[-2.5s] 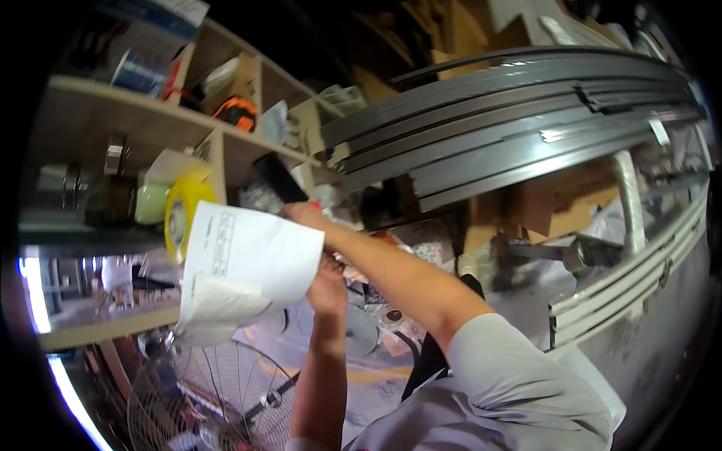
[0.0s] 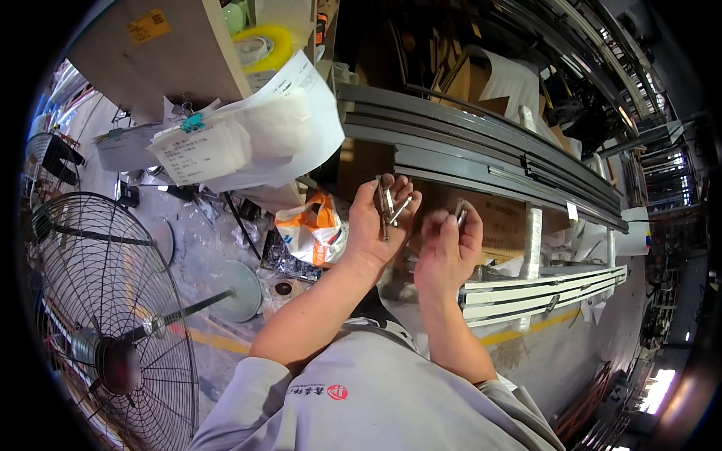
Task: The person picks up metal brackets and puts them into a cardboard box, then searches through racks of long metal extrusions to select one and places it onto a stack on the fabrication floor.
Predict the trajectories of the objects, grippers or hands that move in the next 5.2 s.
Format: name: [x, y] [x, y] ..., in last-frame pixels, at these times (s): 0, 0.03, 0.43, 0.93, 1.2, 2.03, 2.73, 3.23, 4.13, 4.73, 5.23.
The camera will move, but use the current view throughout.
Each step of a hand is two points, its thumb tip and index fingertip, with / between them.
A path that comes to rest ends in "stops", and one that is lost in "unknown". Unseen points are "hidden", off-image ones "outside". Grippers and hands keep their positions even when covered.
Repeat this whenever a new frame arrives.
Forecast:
bunch of silver metal bolts: [389, 209] [388, 208] [389, 204] [396, 207] [395, 202] [349, 244] [316, 273] [315, 273] [297, 287] [286, 284] [303, 279]
left hand: [375, 180]/[386, 181] [375, 179]/[386, 181] [378, 174]/[392, 174] [387, 182]/[401, 183] [380, 174]/[392, 174] [366, 198]/[372, 191] [305, 255]/[314, 256] [309, 254]/[321, 251] [284, 275]/[294, 266] [276, 273]/[281, 266] [267, 268]/[271, 268]
right hand: [449, 218]/[451, 201] [450, 222]/[450, 207] [438, 233]/[429, 203] [411, 209]/[419, 198] [392, 226]/[409, 190] [351, 246]/[367, 191] [290, 155]/[289, 153] [275, 145]/[274, 142] [236, 205]/[229, 198] [224, 261]/[216, 250] [202, 226]/[199, 212]

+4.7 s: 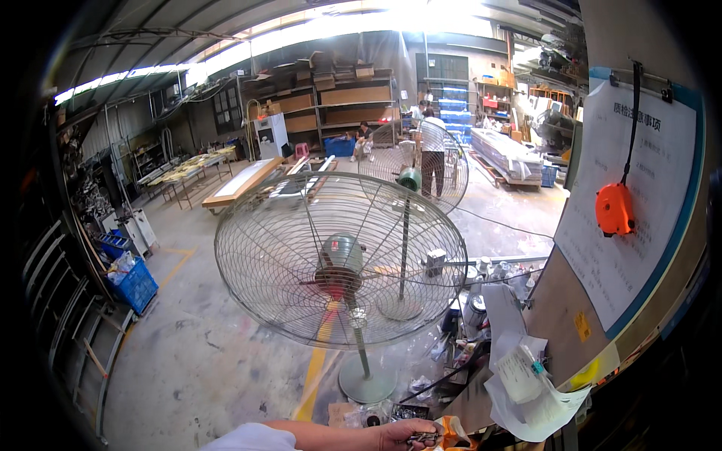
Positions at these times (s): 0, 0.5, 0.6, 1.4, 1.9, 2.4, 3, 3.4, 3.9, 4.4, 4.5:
bunch of silver metal bolts: [423, 437] [428, 448] [429, 450] outside outside outside outside outside outside outside outside
left hand: [432, 430]/[436, 432] [433, 423]/[434, 426] [433, 424]/[435, 427] outside outside outside outside outside outside outside outside
right hand: [445, 397]/[447, 388] [468, 379]/[472, 371] [473, 381]/[478, 373] outside outside outside outside outside outside outside outside

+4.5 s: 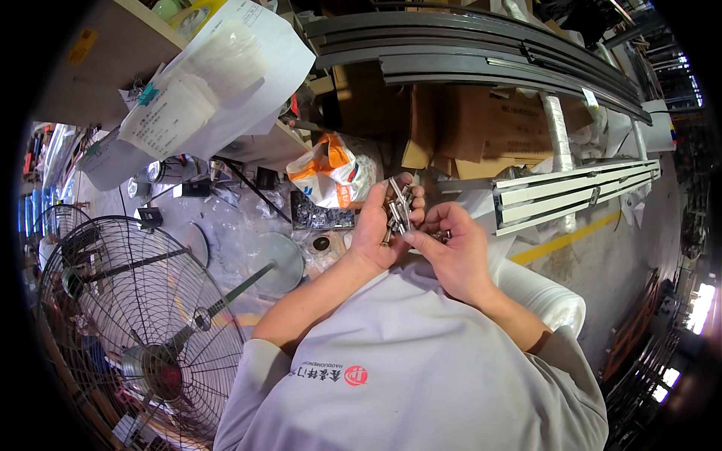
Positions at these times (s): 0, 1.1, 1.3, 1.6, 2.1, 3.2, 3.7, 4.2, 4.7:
bunch of silver metal bolts: [397, 210] [398, 205] [395, 206] [391, 210] [389, 211] [390, 195] [341, 223] [321, 248] [324, 250]
small handful of silver metal bolts: [441, 236] [421, 241] [431, 281] [449, 208] [441, 212] hidden hidden hidden hidden
left hand: [387, 179]/[408, 180] [387, 176]/[401, 176] [385, 179]/[398, 176] [368, 176]/[400, 173] [354, 178]/[394, 169] [374, 167]/[397, 161] [324, 197]/[337, 200] [295, 228]/[308, 228] [292, 236]/[310, 236]
right hand: [411, 236]/[425, 224] [430, 256]/[425, 246] [431, 297]/[419, 284] [443, 215]/[440, 207] [434, 209]/[431, 211] [387, 204]/[392, 172] [360, 125]/[363, 116] [250, 105]/[248, 106] [234, 114]/[237, 113]

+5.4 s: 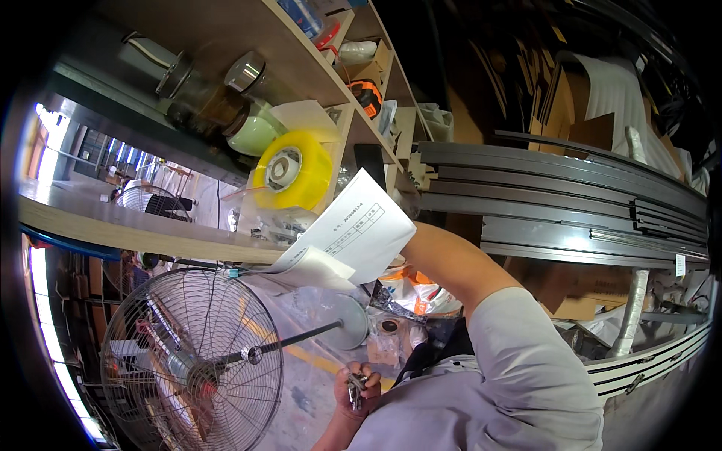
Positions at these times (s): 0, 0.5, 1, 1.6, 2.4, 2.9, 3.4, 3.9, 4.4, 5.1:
bunch of silver metal bolts: [355, 390] [353, 374] [419, 378] outside hidden hidden hidden hidden [615, 424] [608, 423]
white and green cardboard box: hidden hidden hidden [591, 344] [591, 344] [591, 344] [591, 344] [591, 344] [581, 333] [576, 334]
left hand: [343, 370]/[351, 373] [345, 352]/[353, 353] [431, 359]/[440, 364] outside unknown
right hand: [331, 226]/[331, 225] [421, 204]/[421, 204] outside outside unknown

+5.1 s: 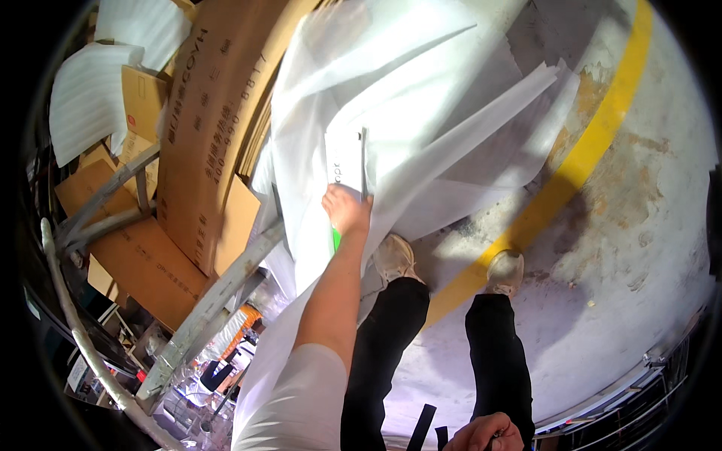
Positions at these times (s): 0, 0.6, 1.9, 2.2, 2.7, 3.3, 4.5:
bunch of silver metal bolts: outside [493, 441] hidden hidden hidden hidden hidden
left hand: [368, 199]/[330, 185] [357, 210]/[309, 179] unknown
right hand: [500, 443]/outside [498, 424]/[478, 429] unknown

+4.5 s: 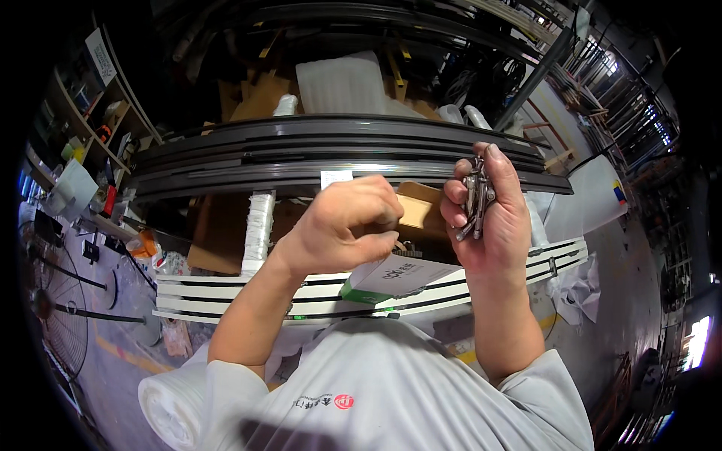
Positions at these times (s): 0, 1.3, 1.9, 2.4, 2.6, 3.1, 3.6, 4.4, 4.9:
bunch of silver metal bolts: [474, 198] [446, 178] [421, 213] [418, 226] [413, 229] hidden hidden hidden hidden
white and green cardboard box: [397, 259] [391, 255] [386, 258] [386, 264] [385, 266] [387, 274] [382, 274] [382, 271] [381, 240]
left hand: [384, 237]/[382, 232] [396, 213]/[403, 179] [390, 214]/[390, 202] [384, 216]/[385, 206] [392, 234]/[388, 206] [402, 253]/[415, 225] [381, 232]/[386, 220] [372, 228]/[382, 218] [339, 224]/[343, 183]
right hand: [498, 154]/[482, 148] [415, 167]/[419, 157] [413, 179]/[413, 175] [427, 171]/[410, 170] [427, 167]/[410, 167] [461, 157]/[429, 176] [450, 172]/[413, 186] [433, 182]/[416, 179] [433, 228]/[407, 204]

